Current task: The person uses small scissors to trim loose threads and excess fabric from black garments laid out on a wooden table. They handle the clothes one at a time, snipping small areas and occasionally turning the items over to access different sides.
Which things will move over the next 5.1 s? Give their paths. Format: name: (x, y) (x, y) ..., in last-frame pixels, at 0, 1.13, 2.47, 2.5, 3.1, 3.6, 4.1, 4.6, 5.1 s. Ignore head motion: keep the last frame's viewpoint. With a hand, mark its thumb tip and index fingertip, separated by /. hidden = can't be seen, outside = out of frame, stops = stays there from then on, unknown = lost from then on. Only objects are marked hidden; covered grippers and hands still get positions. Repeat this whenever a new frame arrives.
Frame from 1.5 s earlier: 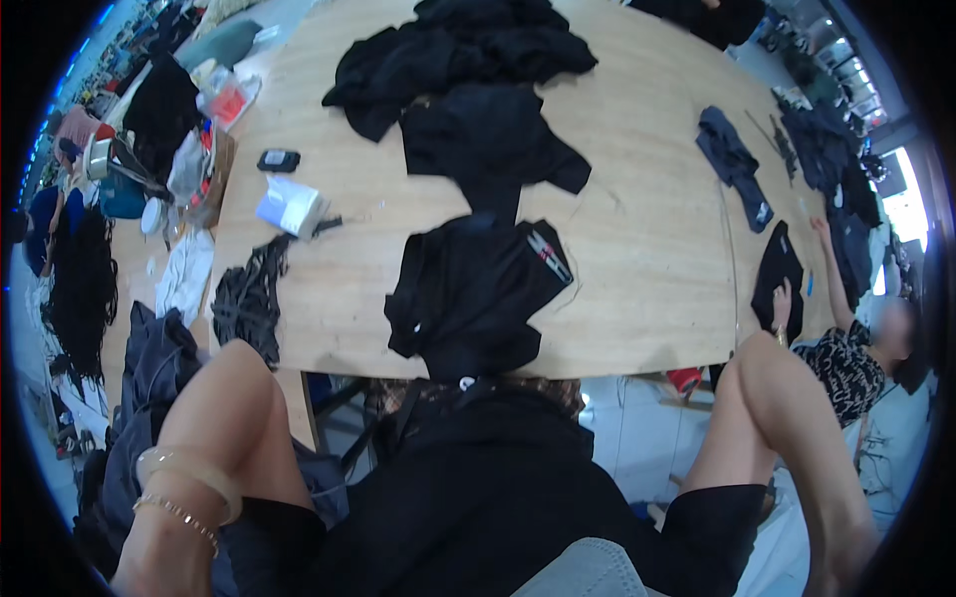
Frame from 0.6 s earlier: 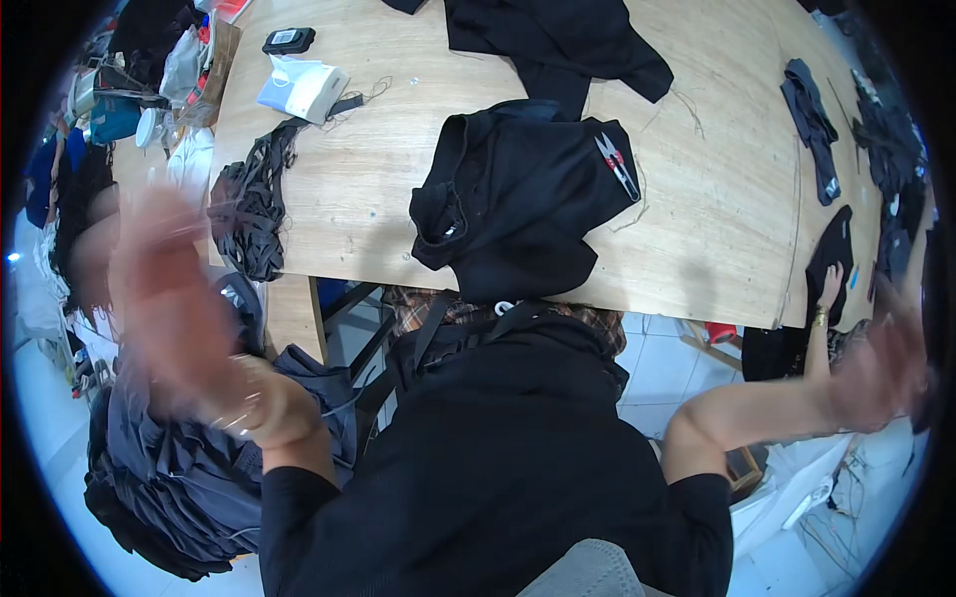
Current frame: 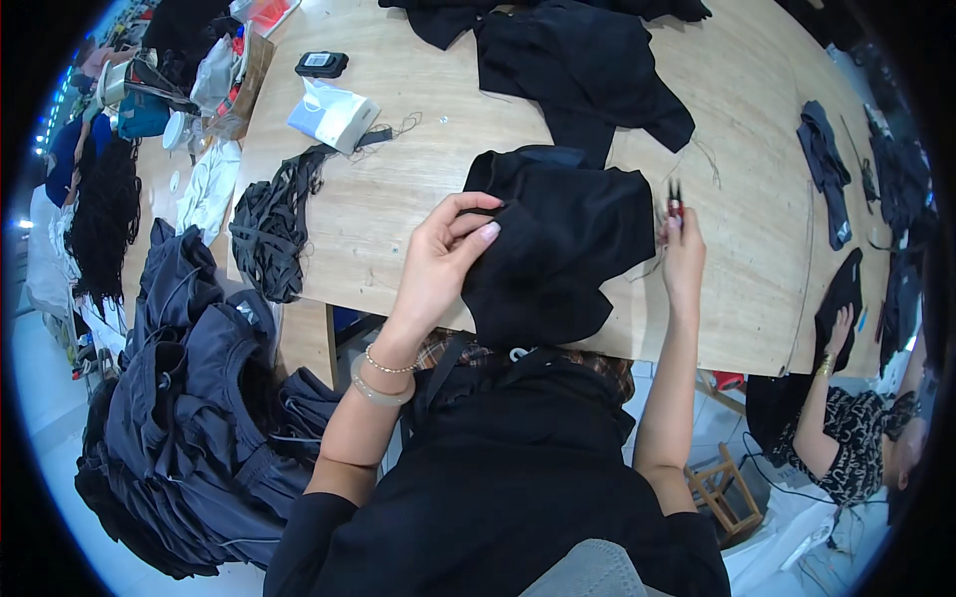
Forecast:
red-handled thread snips: (675, 204) (533, 229) (531, 195) (527, 194) (516, 202) (513, 190) (574, 164) (579, 161) (636, 115)
left hand: (496, 231)/(498, 206) (478, 225)/(476, 207) (473, 178)/(474, 183) (473, 178)/(474, 183) (470, 177)/(474, 184) (469, 172)/(471, 184) (438, 156)/(462, 173) (413, 158)/(465, 172) (489, 219)/(471, 177)
right hand: (667, 214)/(664, 216) (538, 239)/(538, 255) (522, 209)/(529, 185) (520, 209)/(527, 185) (512, 213)/(515, 191) (507, 204)/(510, 181) (516, 194)/(522, 162) (519, 168)/(521, 161) (590, 118)/(580, 140)

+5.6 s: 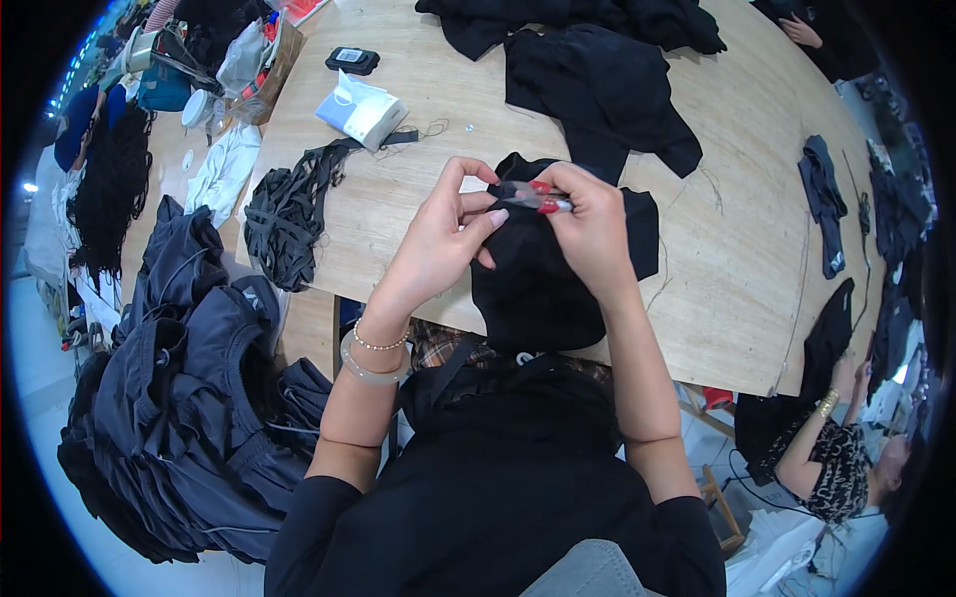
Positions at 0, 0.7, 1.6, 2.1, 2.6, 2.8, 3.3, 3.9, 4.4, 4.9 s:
black shorts: (547, 257) (586, 248) (581, 248) (541, 248) (533, 246) (539, 243) (534, 251) (534, 253) (534, 250) (548, 251)
red-handled thread snips: (538, 197) (500, 205) (496, 182) (527, 170) (554, 168) (546, 161) (481, 178) (469, 179) (520, 142) (575, 140)
left hand: (500, 214)/(494, 181) (490, 217)/(494, 192) (478, 189)/(479, 184) (432, 170)/(432, 171) (430, 172)/(431, 173) (437, 170)/(436, 174) (430, 168)/(431, 172) (428, 168)/(429, 173) (347, 165)/(354, 167) (348, 123)/(380, 157)
right hand: (532, 194)/(533, 180) (515, 204)/(523, 198) (479, 187)/(484, 185) (531, 177)/(529, 190) (560, 171)/(553, 180) (551, 168)/(556, 177) (480, 188)/(490, 174) (467, 189)/(475, 176) (489, 147)/(507, 159) (529, 159)/(542, 174)

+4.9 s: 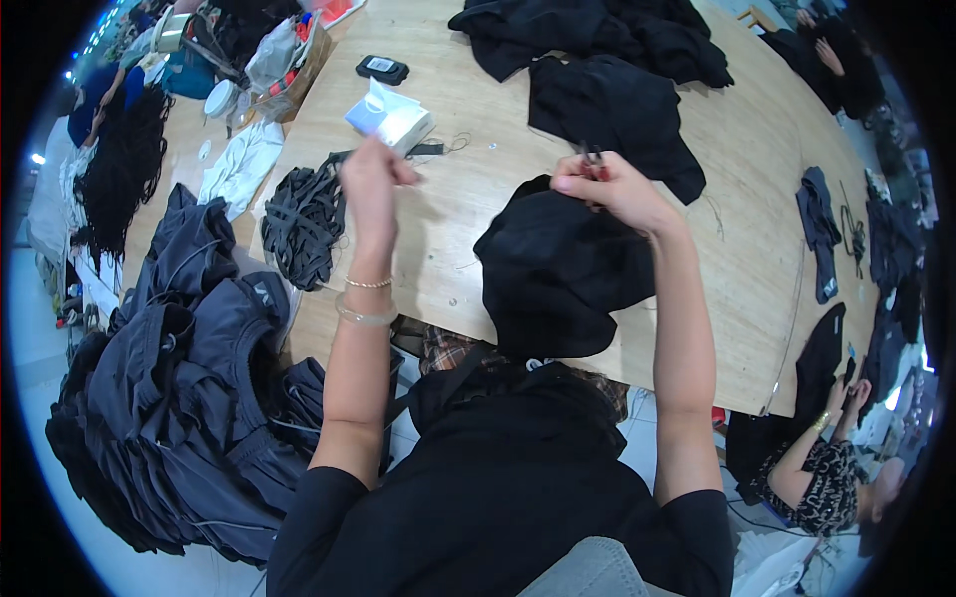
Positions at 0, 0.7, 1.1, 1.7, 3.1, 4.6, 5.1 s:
black shorts: (563, 266) (632, 257) (644, 220) (585, 217) (580, 213) stops
red-handled thread snips: (593, 166) (800, 244) (829, 224) (634, 218) (604, 194) (588, 208) (586, 204)
left hand: (382, 132)/(409, 167) (560, 184)/(538, 173) (541, 160)/(514, 134) (552, 215)/(560, 203) (564, 247)/(560, 218) (533, 194)/(535, 190) (563, 233)/(554, 221)
right hand: (551, 180)/(561, 195) (780, 264)/(781, 257) (792, 232)/(784, 218) (611, 222)/(600, 207) (587, 195)/(578, 193) (587, 211)/(590, 209) (582, 207)/(589, 212)

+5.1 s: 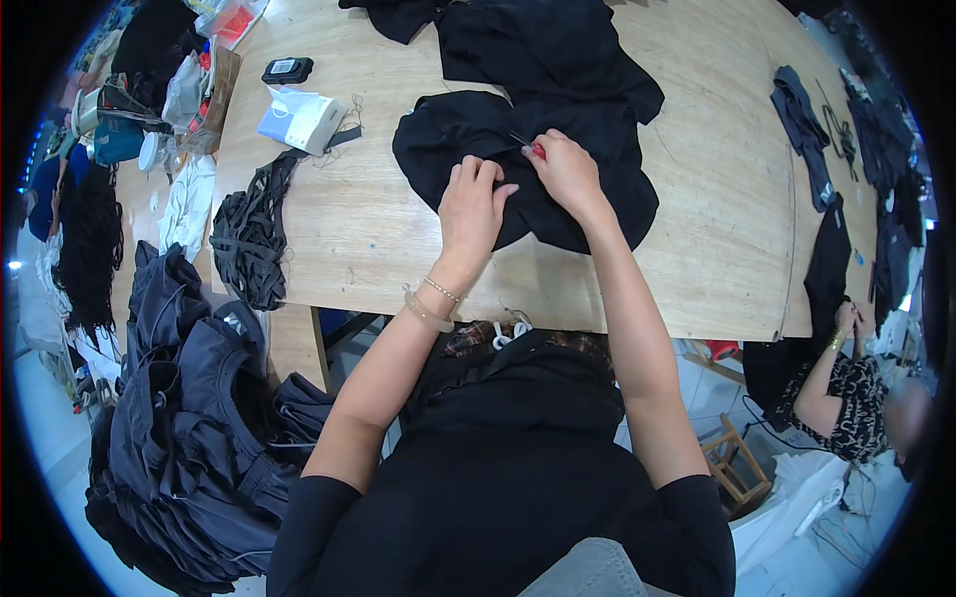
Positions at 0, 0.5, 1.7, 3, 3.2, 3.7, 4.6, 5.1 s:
red-handled thread snips: (532, 148) (538, 142) (505, 187) (539, 228) (588, 228) (557, 233) (516, 172) (520, 175)
left hand: (510, 185)/(496, 175) (493, 174)/(486, 172) (490, 192)/(487, 186) (481, 181)/(481, 177) (475, 224)/(470, 223) (498, 182)/(484, 180) (481, 162)/(478, 167) (482, 162)/(477, 170)
right hand: (527, 151)/(537, 155) (526, 150)/(539, 151) (498, 192)/(493, 173) (515, 215)/(526, 229) (563, 222)/(567, 242) (532, 224)/(543, 222) (516, 179)/(527, 175) (519, 180)/(527, 172)

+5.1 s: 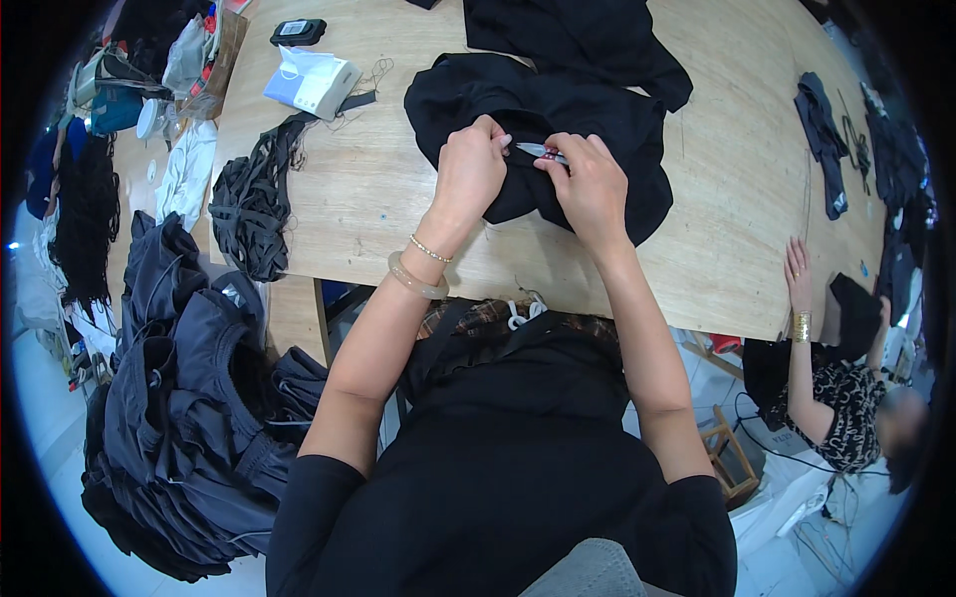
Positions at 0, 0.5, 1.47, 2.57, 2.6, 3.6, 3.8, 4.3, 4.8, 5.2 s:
red-handled thread snips: (545, 152) (554, 150) (547, 169) (540, 145) (540, 146) (536, 149) (555, 155) (579, 154) (559, 154) (543, 155)
left hand: (504, 135)/(499, 144) (499, 164)/(490, 174) (464, 174)/(429, 159) (467, 169)/(467, 171) (467, 169)/(466, 172) (496, 157)/(494, 145) (466, 181)/(456, 171) (494, 164)/(498, 164) (491, 164)/(477, 165) (478, 165)/(471, 165)
right hand: (543, 157)/(553, 149) (546, 156)/(560, 147) (543, 178)/(552, 159) (541, 159)/(543, 136) (541, 159)/(544, 135) (537, 163)/(545, 139) (548, 167)/(558, 147) (573, 167)/(581, 153) (554, 167)/(563, 153) (538, 168)/(553, 150)

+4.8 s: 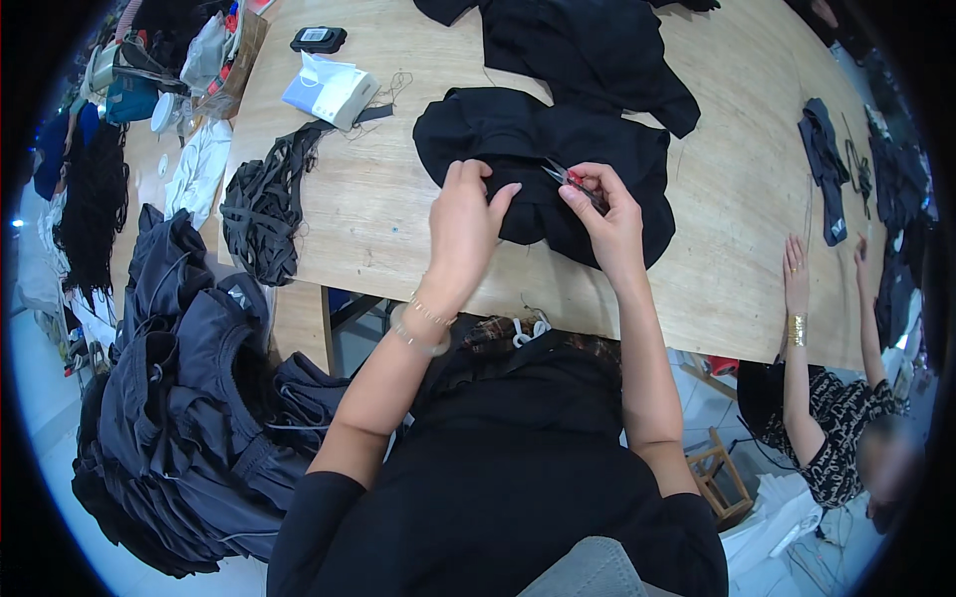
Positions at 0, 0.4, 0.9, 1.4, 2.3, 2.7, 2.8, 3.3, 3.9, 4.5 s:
red-handled thread snips: (569, 178) (554, 177) (533, 187) (527, 185) (548, 183) (532, 191) (529, 191) (577, 174) (558, 195) (573, 194)
left hand: (504, 184)/(489, 184) (490, 184)/(483, 184) (485, 180)/(482, 184) (485, 180)/(482, 186) (497, 189)/(487, 194) (490, 188)/(491, 191) (491, 189)/(493, 192) (500, 216)/(481, 218) (501, 190)/(491, 195) (527, 207)/(510, 199)
right hand: (564, 189)/(573, 176) (548, 190)/(564, 173) (535, 198)/(546, 187) (534, 197)/(538, 185) (545, 197)/(562, 183) (536, 201)/(547, 192) (533, 201)/(544, 193) (566, 183)/(583, 174) (556, 205)/(573, 194) (565, 206)/(584, 199)

